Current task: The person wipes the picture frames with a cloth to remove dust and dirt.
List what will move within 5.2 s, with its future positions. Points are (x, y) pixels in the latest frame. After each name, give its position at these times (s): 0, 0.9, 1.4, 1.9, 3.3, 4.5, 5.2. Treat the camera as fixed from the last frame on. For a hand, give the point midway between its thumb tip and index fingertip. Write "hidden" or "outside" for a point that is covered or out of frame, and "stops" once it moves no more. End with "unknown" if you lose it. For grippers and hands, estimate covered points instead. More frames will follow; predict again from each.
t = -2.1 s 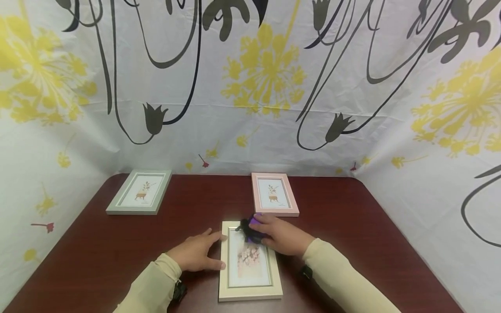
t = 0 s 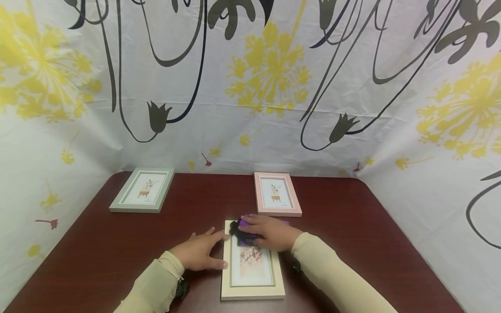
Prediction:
purple and black cloth: (245, 232) (258, 231) (241, 233) (256, 232) (231, 263) (227, 265) (224, 266)
cream picture frame: (251, 257) (252, 257) (252, 257) (252, 256) (236, 244) (234, 236) (235, 236)
right hand: (251, 235) (262, 234) (246, 235) (261, 233) (239, 263) (235, 269) (231, 272)

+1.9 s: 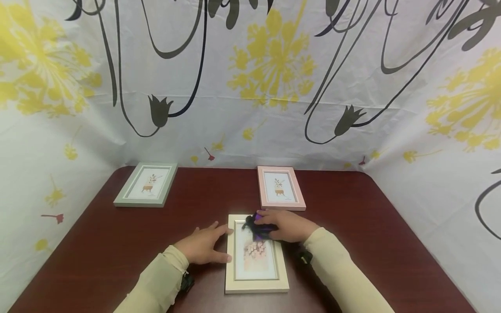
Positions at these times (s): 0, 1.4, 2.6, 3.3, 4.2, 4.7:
purple and black cloth: (259, 227) (234, 258) (230, 260) (227, 261) (250, 263) (228, 263)
cream picture frame: (255, 251) (239, 240) (238, 231) (238, 231) hidden hidden
left hand: (238, 245) (222, 233) (221, 223) (222, 224) unknown
right hand: (265, 228) (243, 259) (238, 264) (235, 267) (249, 264) (231, 274)

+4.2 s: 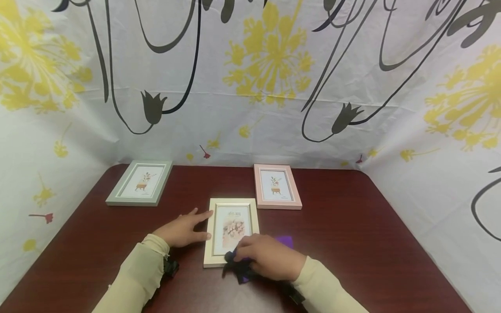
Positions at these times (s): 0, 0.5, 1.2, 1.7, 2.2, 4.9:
purple and black cloth: (245, 263) (222, 264) (247, 267) (314, 210) (325, 217) (324, 215)
cream picture frame: hidden hidden (233, 230) (233, 231) (233, 232) (233, 187)
pale green picture frame: (141, 182) (141, 182) (141, 182) (141, 182) (141, 182) (146, 192)
right hand: (244, 264) (225, 275) (253, 258) (316, 203) (328, 215) (328, 213)

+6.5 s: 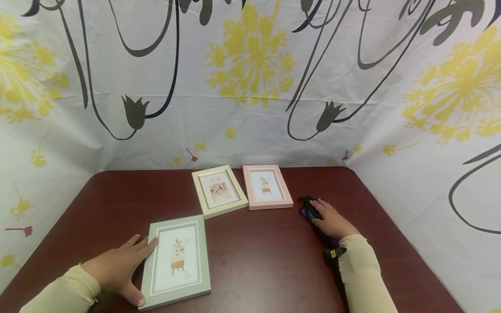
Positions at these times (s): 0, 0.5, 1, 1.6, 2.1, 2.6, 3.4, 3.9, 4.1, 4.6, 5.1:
purple and black cloth: (314, 214) (313, 213) (313, 213) (333, 214) (344, 218) (344, 219) (318, 227) (300, 233) (274, 235) (258, 226) (265, 223)
cream picture frame: (219, 190) (219, 190) (224, 188) (246, 186) (269, 186) (273, 185) (277, 185) stops
pale green picture frame: (177, 259) (173, 243) (179, 200) (203, 193) (228, 188) (231, 186) (225, 189) (196, 202) (198, 209) (212, 220) (221, 231)
pink picture frame: (267, 186) (267, 186) (268, 186) (286, 186) (309, 186) (313, 185) (319, 188) stops
left hand: (154, 269) (154, 252) (163, 210) (188, 200) (214, 195) (219, 193) (212, 199) (183, 217) (184, 225) (196, 236) (203, 239)
right hand: (316, 210) (316, 210) (317, 210) (339, 212) (349, 215) (349, 217) unknown

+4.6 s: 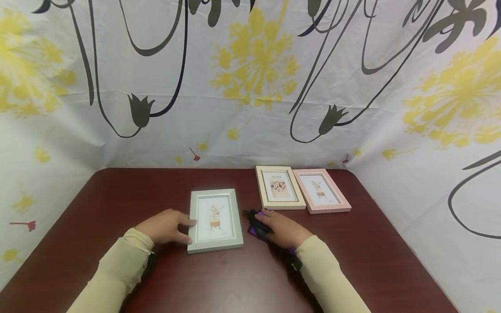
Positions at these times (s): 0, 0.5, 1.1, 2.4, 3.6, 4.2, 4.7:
purple and black cloth: (260, 226) (267, 224) (269, 211) (240, 216) (238, 218) (239, 250) (239, 229)
pale green picture frame: (214, 219) (223, 230) (230, 242) (232, 242) hidden (230, 241) (230, 241)
left hand: (198, 235) (206, 237) (212, 238) (216, 237) unknown
right hand: (266, 225) (271, 223) (272, 210) (246, 215) (243, 220) (246, 255) (245, 232)

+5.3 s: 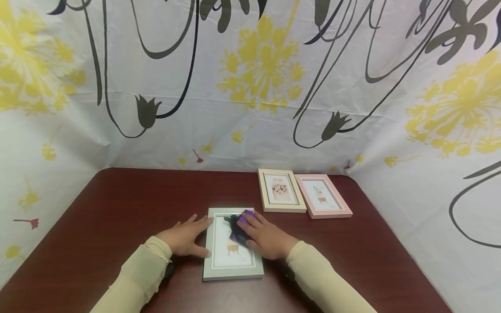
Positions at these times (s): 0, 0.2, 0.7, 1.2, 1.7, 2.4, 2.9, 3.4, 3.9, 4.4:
purple and black cloth: (241, 229) (242, 239) (242, 248) (241, 223) (243, 234) (246, 250) (252, 247) (251, 249) (231, 271) (229, 271)
right hand: (247, 232) (249, 242) (249, 250) (247, 225) (251, 237) (255, 256) (259, 246) (259, 250) (239, 276) (234, 282)

